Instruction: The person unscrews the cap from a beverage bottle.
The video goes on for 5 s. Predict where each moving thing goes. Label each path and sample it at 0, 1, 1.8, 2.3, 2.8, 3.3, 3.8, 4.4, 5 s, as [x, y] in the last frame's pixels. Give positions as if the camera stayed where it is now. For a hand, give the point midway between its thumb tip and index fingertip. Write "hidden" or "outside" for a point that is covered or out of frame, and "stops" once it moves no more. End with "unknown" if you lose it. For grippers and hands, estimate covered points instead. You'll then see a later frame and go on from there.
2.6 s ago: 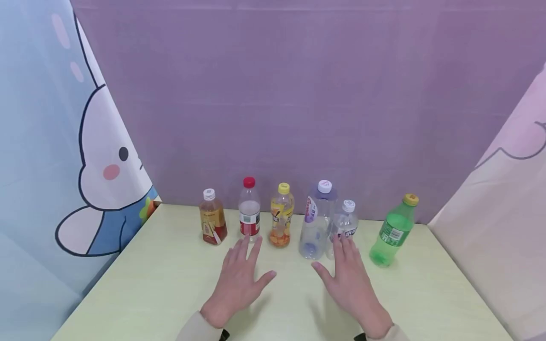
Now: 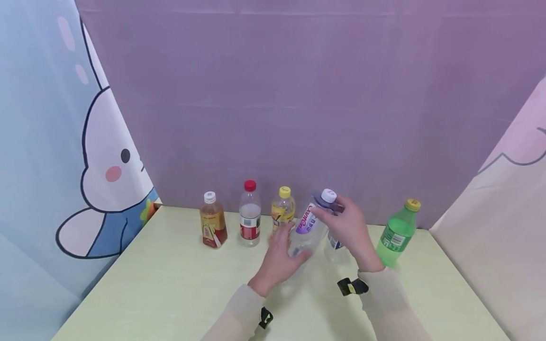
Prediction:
tall clear Ganten bottle: [311, 227] [296, 236] [284, 242] [285, 247] [284, 248] stops
white Ganten bottle cap: [328, 195] [327, 214] [320, 225] [323, 236] [322, 238] [320, 238] [320, 238] [319, 240] [319, 242]
left hand: [300, 235] [289, 242] [272, 246] [272, 251] [270, 251] stops
right hand: [317, 203] [318, 221] [321, 226] [322, 232] [319, 234] [317, 236] stops

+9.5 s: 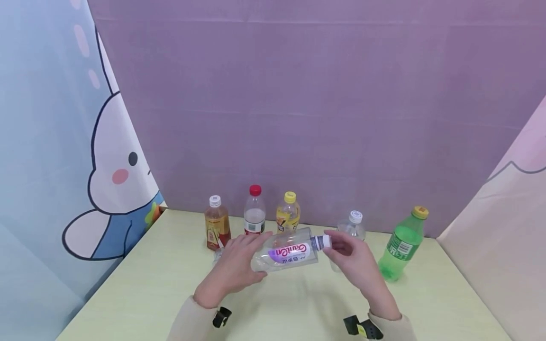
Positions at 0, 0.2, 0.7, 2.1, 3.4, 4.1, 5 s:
tall clear Ganten bottle: [282, 251] [281, 249] [273, 242] [270, 237] [302, 241] [311, 245] [322, 234]
white Ganten bottle cap: [327, 242] [331, 240] [330, 247] [324, 321] [321, 330] stops
left hand: [268, 255] [266, 254] [260, 247] [261, 243] [296, 247] [306, 249] [318, 238]
right hand: [324, 241] [329, 240] [328, 249] [322, 330] [349, 256] [348, 223] [347, 231]

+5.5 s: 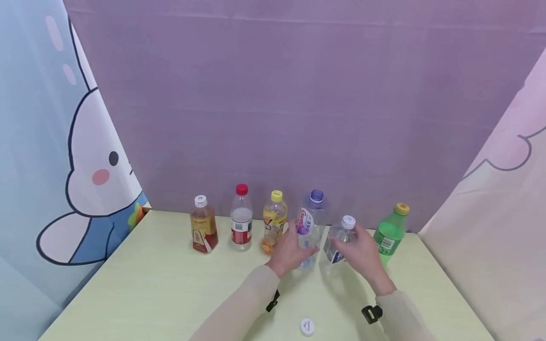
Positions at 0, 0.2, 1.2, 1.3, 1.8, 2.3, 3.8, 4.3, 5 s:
short clear bottle with blue and white label: [338, 244] [339, 245] [330, 248] [327, 248] [301, 253] [293, 254] [286, 260] [282, 260] [275, 263]
white cap with blue logo: [348, 222] [350, 223] [346, 223] [345, 223] [327, 230] [322, 231] [318, 254] [315, 253] [311, 253]
left hand: [305, 232] [304, 230] [296, 241] [297, 242] [291, 262] [282, 263] [268, 263] [266, 264] [258, 265]
right hand: [335, 232] [336, 233] [330, 234] [328, 234] [308, 241] [302, 242] [316, 247] [314, 254] [308, 261]

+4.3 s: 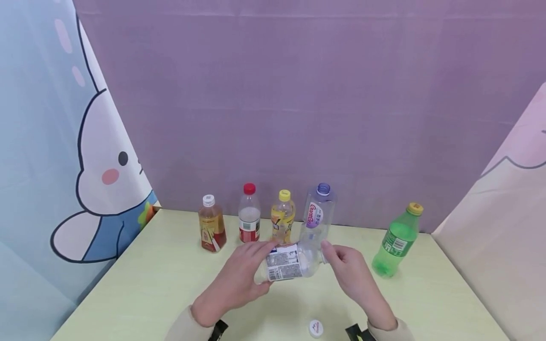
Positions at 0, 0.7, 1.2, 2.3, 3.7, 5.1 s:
short clear bottle with blue and white label: [290, 261] [282, 264] [281, 262] stops

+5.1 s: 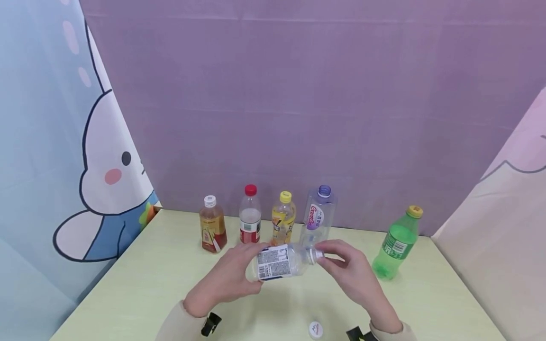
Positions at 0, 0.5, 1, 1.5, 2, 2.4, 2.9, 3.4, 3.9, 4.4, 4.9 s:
short clear bottle with blue and white label: [279, 261] [273, 252] [267, 241] [263, 234] [261, 230] [262, 231] [266, 234] [283, 245] [294, 251] [310, 251] [328, 246]
white cap with blue logo: [317, 254] [320, 255] [314, 274] [302, 301] [294, 319] stops
left hand: [264, 265] [259, 258] [257, 251] [255, 244] [253, 243] [253, 243] [259, 246] [275, 255] [287, 264] [287, 263] [262, 226]
right hand: [315, 254] [316, 256] [308, 277] [294, 306] [287, 327] [287, 330] [287, 295] [298, 250] [298, 248] [314, 247] [331, 240]

